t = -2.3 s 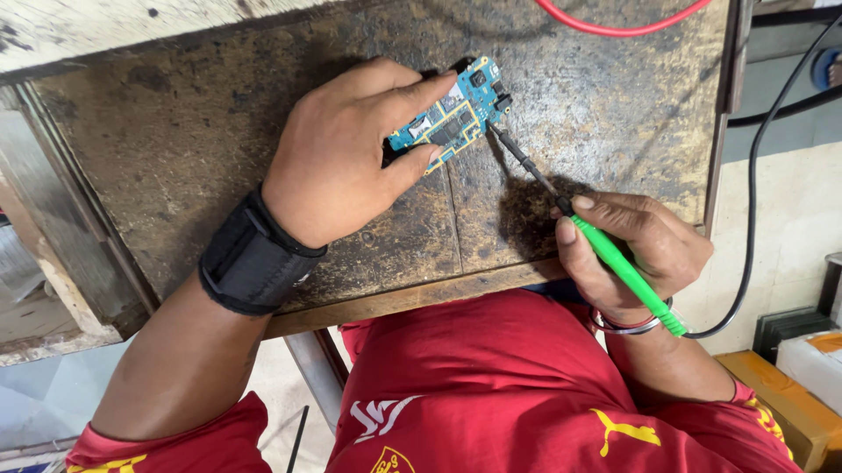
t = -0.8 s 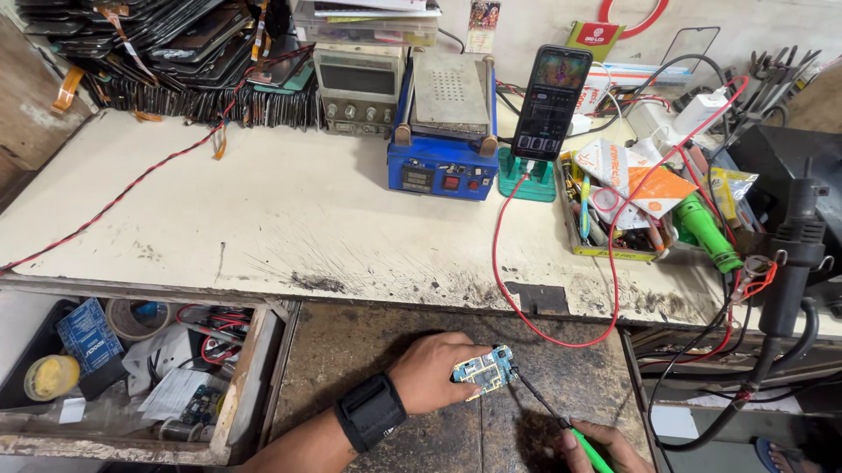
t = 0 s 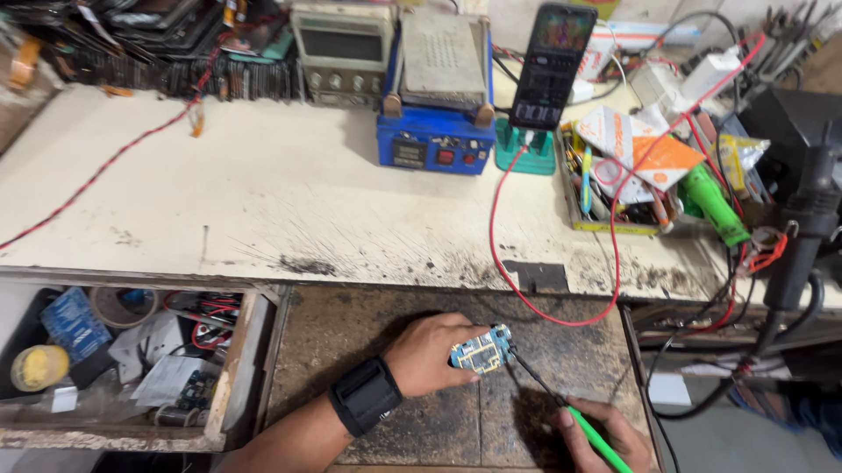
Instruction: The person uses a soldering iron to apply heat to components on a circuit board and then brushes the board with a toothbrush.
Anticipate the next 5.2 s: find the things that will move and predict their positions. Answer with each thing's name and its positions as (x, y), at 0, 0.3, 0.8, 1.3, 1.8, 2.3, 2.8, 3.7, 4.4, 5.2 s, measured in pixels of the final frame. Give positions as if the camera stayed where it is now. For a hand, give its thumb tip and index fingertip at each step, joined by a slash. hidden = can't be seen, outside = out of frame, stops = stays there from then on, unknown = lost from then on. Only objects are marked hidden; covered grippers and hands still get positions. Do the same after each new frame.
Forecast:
blue phone circuit board: (482, 351) (488, 358) (487, 361) (487, 371) (490, 360) stops
green-handled soldering iron: (574, 414) (582, 429) (582, 437) (589, 453) (573, 441) (572, 438) stops
left hand: (474, 380)/(484, 328) (478, 388)/(490, 333) (477, 390)/(489, 340) (478, 398)/(492, 347) (478, 393)/(494, 342) stops
right hand: (567, 411)/(573, 403) (569, 424)/(578, 412) (564, 427)/(576, 415) (573, 441)/(585, 433) (561, 432)/(578, 427) (559, 432)/(581, 433) (557, 430)/(578, 431) stops

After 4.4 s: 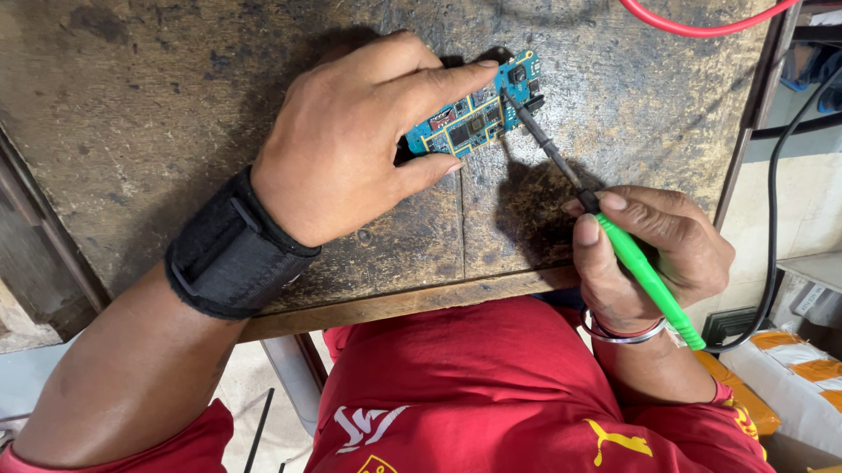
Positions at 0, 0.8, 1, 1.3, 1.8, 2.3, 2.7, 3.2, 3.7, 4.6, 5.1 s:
right hand: (585, 214)/(619, 209) (582, 215)/(616, 208) (581, 212)/(615, 208) (576, 218)/(610, 207) (573, 219)/(609, 207) (570, 220)/(605, 208) (568, 220)/(603, 208) (575, 217)/(609, 208) (578, 218)/(613, 206) (570, 219)/(606, 209) (569, 217)/(605, 207)

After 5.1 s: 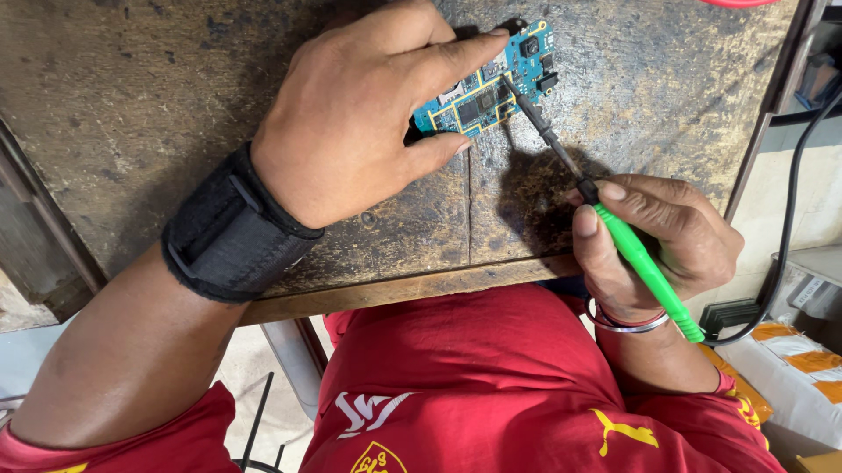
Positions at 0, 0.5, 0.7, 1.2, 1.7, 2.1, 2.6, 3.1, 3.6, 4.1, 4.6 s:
blue phone circuit board: (483, 85) (485, 84) (483, 85) (493, 70) (497, 59) (492, 69) (494, 64) (499, 104) (496, 112) stops
green-handled soldering iron: (604, 213) (603, 214) (600, 214) (670, 204) (677, 207) (678, 210) (653, 212) (617, 223) (593, 230) (586, 227) (588, 220)
left hand: (459, 144)/(495, 40) (450, 143)/(491, 42) (455, 143)/(496, 38) (454, 120)/outside (449, 107)/outside (438, 77)/outside (456, 116)/outside (454, 131)/(509, 19) (448, 141)/(507, 33) (444, 143)/(506, 29) (441, 141)/(501, 33)
right hand: (582, 201)/(619, 191) (581, 206)/(616, 193) (580, 206)/(616, 193) (664, 221)/(701, 195) (679, 228)/(712, 202) (679, 230)/(715, 206) (647, 230)/(684, 205) (605, 231)/(646, 210) (575, 221)/(609, 210) (570, 222)/(604, 209) (569, 219)/(603, 205)

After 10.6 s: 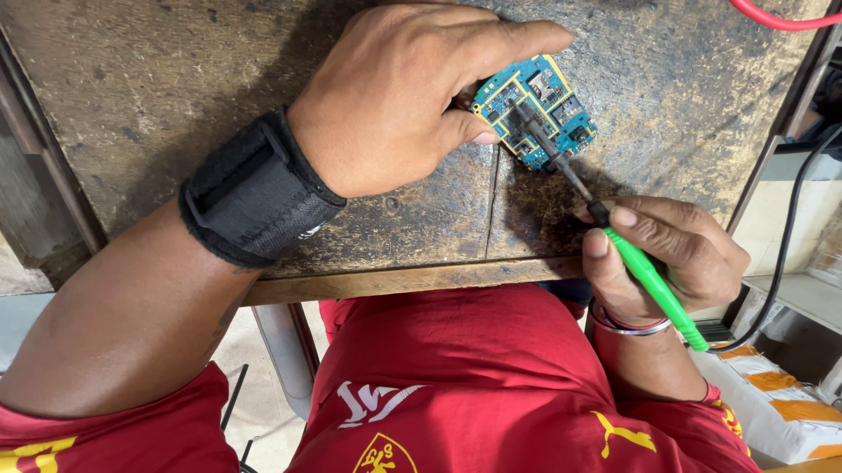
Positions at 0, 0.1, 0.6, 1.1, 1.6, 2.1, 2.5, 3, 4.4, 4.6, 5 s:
green-handled soldering iron: (608, 230) (608, 229) (608, 229) (611, 231) (609, 230) (610, 230) (611, 229) (616, 227) (613, 235) (615, 231) (630, 255)
right hand: (589, 229)/(624, 214) (590, 229)/(622, 214) (590, 232)/(626, 216) (590, 232)/(625, 218) (592, 232)/(626, 219) (592, 231)/(629, 219) (594, 231)/(632, 217) (599, 228)/(637, 215) (596, 235)/(632, 224) (596, 234)/(632, 223) (608, 254)/(634, 231)

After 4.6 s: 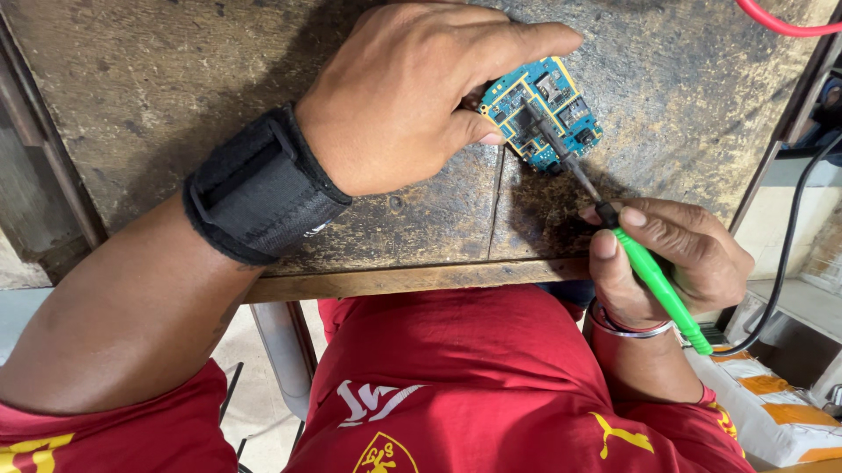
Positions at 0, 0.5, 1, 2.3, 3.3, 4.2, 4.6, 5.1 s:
blue phone circuit board: (541, 113) (528, 109) (494, 84) (525, 105) (538, 64) (474, 83) (504, 79) (538, 47)
green-handled soldering iron: (617, 230) (632, 254) (630, 189) (641, 173) (644, 173) (674, 199) (654, 212) (652, 221)
left hand: (484, 136)/(566, 36) (474, 128)/(546, 22) (463, 83)/outside (487, 156)/(525, 44) (494, 105)/outside (441, 110)/(454, 22) (471, 118)/(482, 30) (497, 102)/outside
right hand: (599, 232)/(635, 221) (610, 253)/(636, 230) (617, 179)/(636, 173) (616, 169)/(628, 149) (628, 168)/(639, 152) (657, 200)/(672, 186) (637, 216)/(662, 195) (625, 214)/(653, 195)

